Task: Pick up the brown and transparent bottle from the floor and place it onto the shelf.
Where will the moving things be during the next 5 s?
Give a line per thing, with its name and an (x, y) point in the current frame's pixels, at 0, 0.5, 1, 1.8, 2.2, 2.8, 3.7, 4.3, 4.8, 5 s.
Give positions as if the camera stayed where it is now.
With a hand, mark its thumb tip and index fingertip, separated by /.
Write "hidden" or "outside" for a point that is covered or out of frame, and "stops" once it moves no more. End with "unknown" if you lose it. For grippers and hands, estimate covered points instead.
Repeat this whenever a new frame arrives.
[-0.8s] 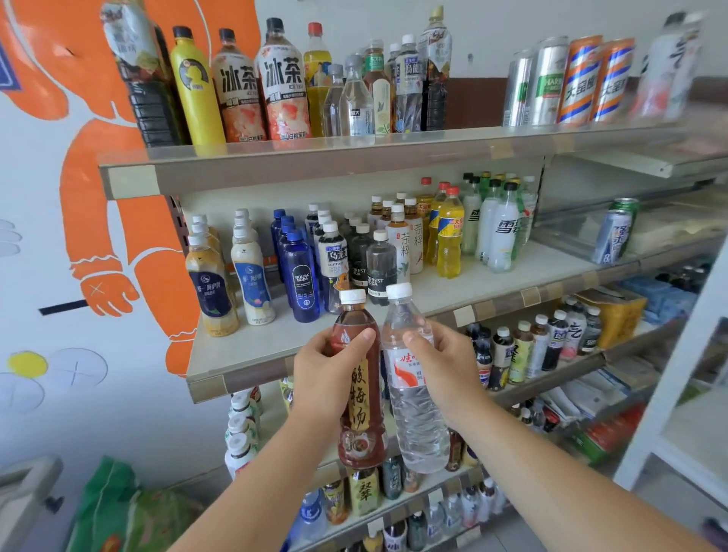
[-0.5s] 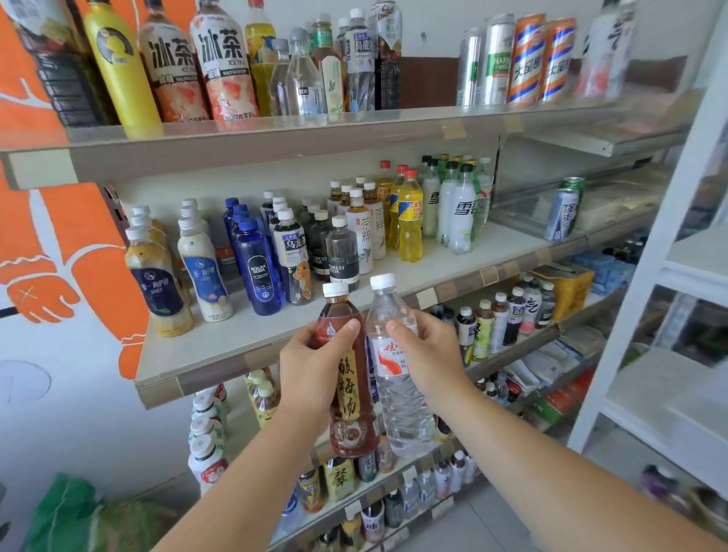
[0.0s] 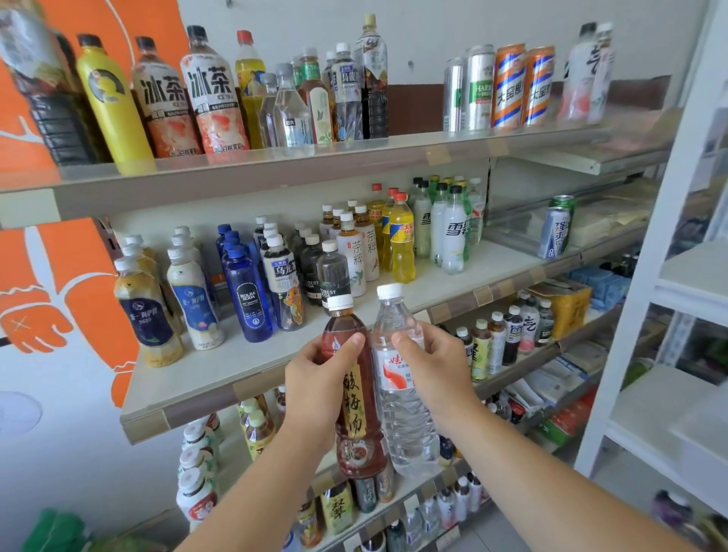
brown plum drink bottle with white cap: (354, 390) (397, 353) (452, 291) (499, 293) (514, 272) (493, 234) (481, 215) (442, 221) (433, 229) (433, 228)
clear water bottle with red and white label: (404, 384) (438, 340) (485, 280) (526, 287) (531, 273) (514, 213) (481, 216) (484, 208) (493, 205) (493, 205)
left hand: (363, 339)/(357, 344) (399, 312)/(393, 317) (453, 251)/(442, 257) (503, 255)/(492, 260) (523, 239)/(511, 242) (500, 213)/(493, 213) (490, 200)/(473, 197) (449, 202)/(437, 202) (438, 212)/(425, 209) (439, 212)/(424, 209)
right hand: (395, 335)/(390, 338) (431, 296)/(424, 303) (480, 238)/(464, 247) (514, 248)/(509, 253) (517, 252)/(524, 243) (501, 193)/(508, 192) (475, 201)/(482, 192) (476, 185)/(483, 178) (467, 198)/(471, 192) (465, 203)/(468, 199)

